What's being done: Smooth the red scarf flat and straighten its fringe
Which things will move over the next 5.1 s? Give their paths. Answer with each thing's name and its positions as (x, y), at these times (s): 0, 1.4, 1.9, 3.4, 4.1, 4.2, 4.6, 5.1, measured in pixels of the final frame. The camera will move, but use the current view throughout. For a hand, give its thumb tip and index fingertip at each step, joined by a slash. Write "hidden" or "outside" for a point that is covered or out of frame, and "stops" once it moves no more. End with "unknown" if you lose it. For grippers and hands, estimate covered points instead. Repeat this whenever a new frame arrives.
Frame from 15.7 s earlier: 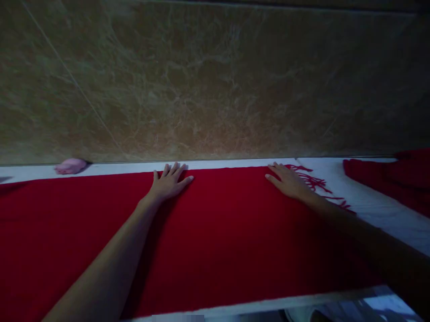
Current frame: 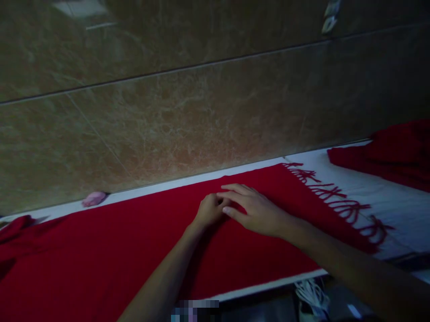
red fringed scarf: (168, 246) (168, 246) (168, 246) (235, 225) stops
right hand: (225, 209)/(218, 198) (294, 234)/(286, 226) outside (391, 224)/(360, 222) (381, 222)/(351, 218) (399, 218)/(370, 216) (378, 212)/(350, 210) (393, 205)/(364, 202)

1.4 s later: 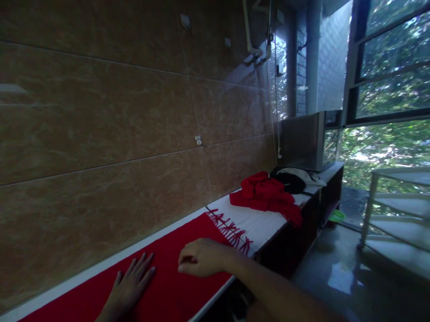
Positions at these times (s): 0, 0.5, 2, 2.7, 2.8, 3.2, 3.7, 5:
red fringed scarf: (144, 286) (144, 286) (150, 299) (152, 297) (151, 299) (152, 298) (151, 300) (148, 303)
left hand: (146, 276)/(153, 261) (177, 251)/(180, 250) (219, 228)/(222, 230) (218, 228)/(222, 229) (218, 228)/(222, 229) (215, 225)/(220, 229) (213, 224)/(219, 229) (203, 223)/(211, 225)
right hand: (180, 272)/(181, 268) (259, 244)/(252, 247) (244, 239)/(235, 244) (243, 239)/(234, 243) (249, 233)/(242, 237) (241, 233)/(233, 237) (247, 226)/(239, 228) (228, 228)/(222, 231)

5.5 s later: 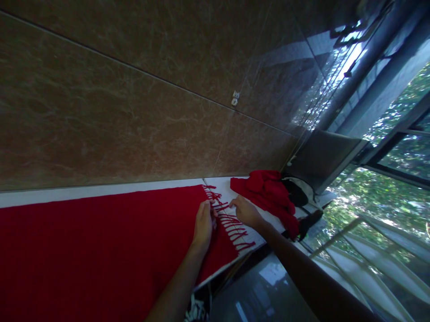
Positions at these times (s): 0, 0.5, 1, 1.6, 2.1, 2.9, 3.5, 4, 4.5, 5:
left hand: (210, 198)/(215, 204) (210, 198)/(214, 203) (208, 196)/(213, 203) (208, 197)/(213, 202) (208, 196)/(213, 202) (208, 196)/(214, 202) (209, 196)/(213, 202) (209, 197)/(214, 202) (209, 197)/(213, 202) (198, 195)/(204, 200)
right hand: (239, 208)/(230, 208) (240, 205)/(233, 205) (226, 202)/(221, 202) (232, 198)/(227, 198) (236, 200)/(231, 200) (228, 199)/(220, 200) (223, 197)/(216, 196) (232, 198)/(228, 198) (226, 198)/(224, 198) (215, 197)/(209, 196)

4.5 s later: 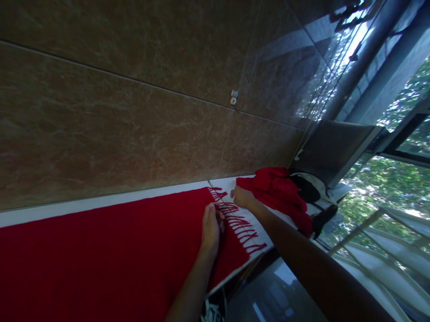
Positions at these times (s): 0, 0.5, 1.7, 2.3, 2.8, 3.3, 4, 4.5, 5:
red fringed scarf: (118, 260) (120, 259) (115, 260) (108, 262) (106, 263) (102, 266) (96, 272) (100, 273) (105, 270)
left hand: (214, 201)/(219, 205) (203, 199)/(210, 204) (208, 199)/(214, 203) (207, 199)/(214, 204) (208, 198)/(215, 203) (209, 199)/(215, 204) (211, 199)/(216, 204) (213, 199)/(216, 204) (215, 199)/(216, 203)
right hand: (233, 199)/(230, 199) (221, 199)/(216, 198) (220, 195)/(214, 194) (210, 192)/(211, 190) (213, 188)/(213, 188) (213, 185)/(211, 187) (214, 187)/(210, 188) (219, 184)/(216, 185) (214, 188)/(212, 188)

